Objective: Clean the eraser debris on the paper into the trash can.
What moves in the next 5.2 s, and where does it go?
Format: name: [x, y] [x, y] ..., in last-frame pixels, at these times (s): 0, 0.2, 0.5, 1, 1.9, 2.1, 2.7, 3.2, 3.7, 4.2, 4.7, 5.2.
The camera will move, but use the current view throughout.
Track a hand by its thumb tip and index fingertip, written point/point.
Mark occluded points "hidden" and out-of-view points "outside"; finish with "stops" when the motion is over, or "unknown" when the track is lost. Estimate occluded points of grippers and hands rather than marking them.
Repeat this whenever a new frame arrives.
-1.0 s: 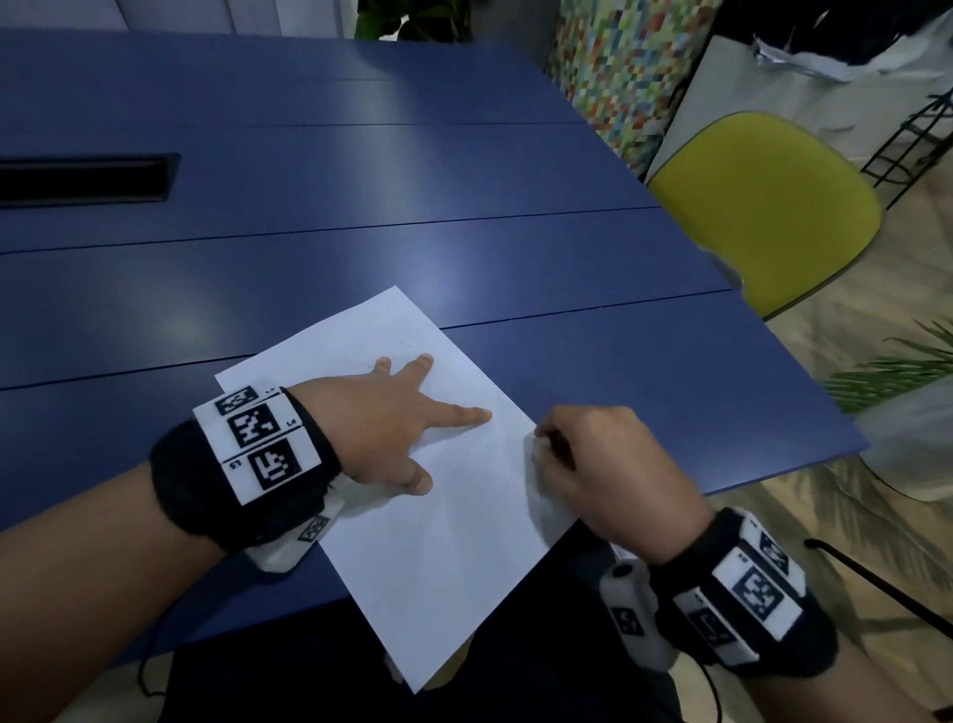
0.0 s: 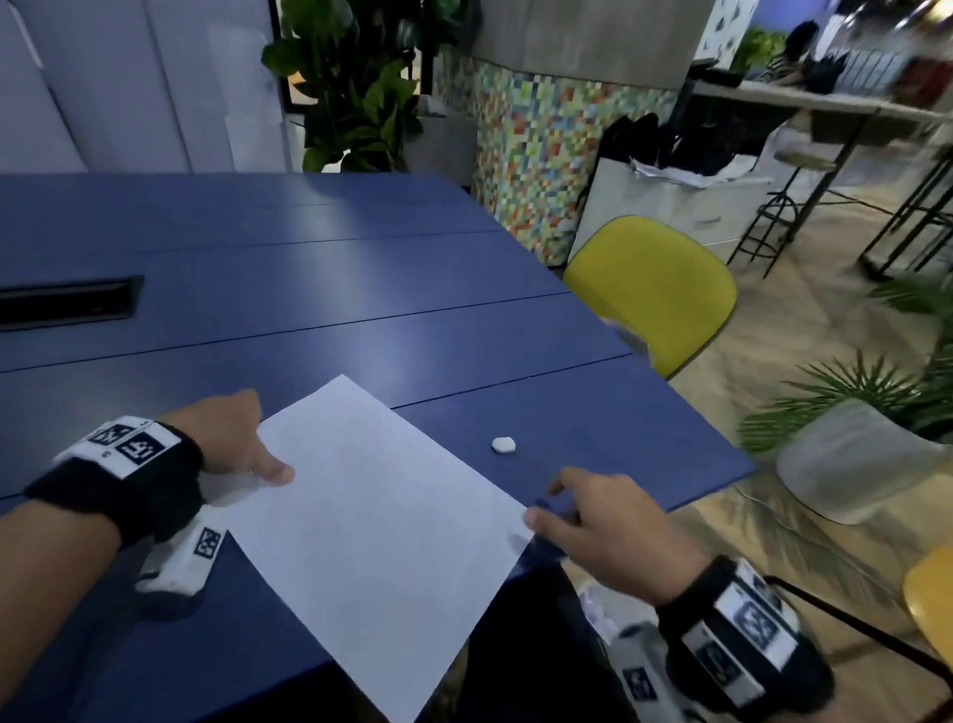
white sheet of paper: [375, 529] [373, 519] [379, 531] [539, 584] [622, 685] [587, 622] [616, 584] [607, 596] [575, 617] [593, 615] [588, 599] [630, 585]
left hand: [290, 480]/[252, 437] [294, 491]/[251, 449] [298, 487]/[267, 448] [456, 552]/[425, 510] [553, 665]/[558, 645] [526, 610]/[530, 590] [566, 587]/[558, 590] [574, 588]/[578, 593] [558, 579]/[567, 592] [556, 574]/[566, 570] [547, 564]/[549, 577] [586, 566]/[579, 568]
right hand: [525, 512]/[547, 499] [486, 596]/[515, 521] [502, 608]/[532, 518] [688, 664]/[668, 617] [741, 708]/[717, 674] [676, 644]/[661, 624] [600, 576]/[594, 544] [617, 601]/[621, 581] [628, 590]/[635, 589] [649, 627]/[636, 623] [656, 620]/[648, 621] [584, 559]/[575, 533]

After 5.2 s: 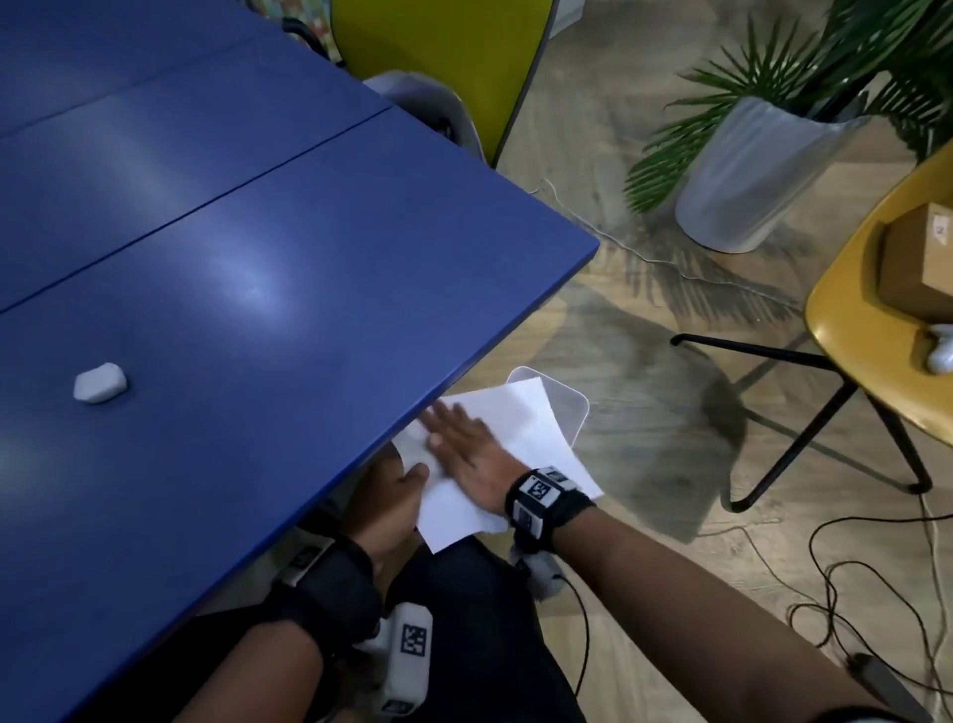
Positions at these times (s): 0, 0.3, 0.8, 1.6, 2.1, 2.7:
white sheet of paper: [499, 444] [462, 475] [464, 478] [575, 669] outside outside
left hand: [428, 455]/[430, 453] [404, 464]/[403, 458] [368, 466]/[383, 458] [487, 689]/[488, 618] outside outside
right hand: [433, 440]/[420, 409] [500, 426]/[523, 404] [529, 425]/[529, 396] [647, 569]/[612, 563] outside/[452, 697] outside

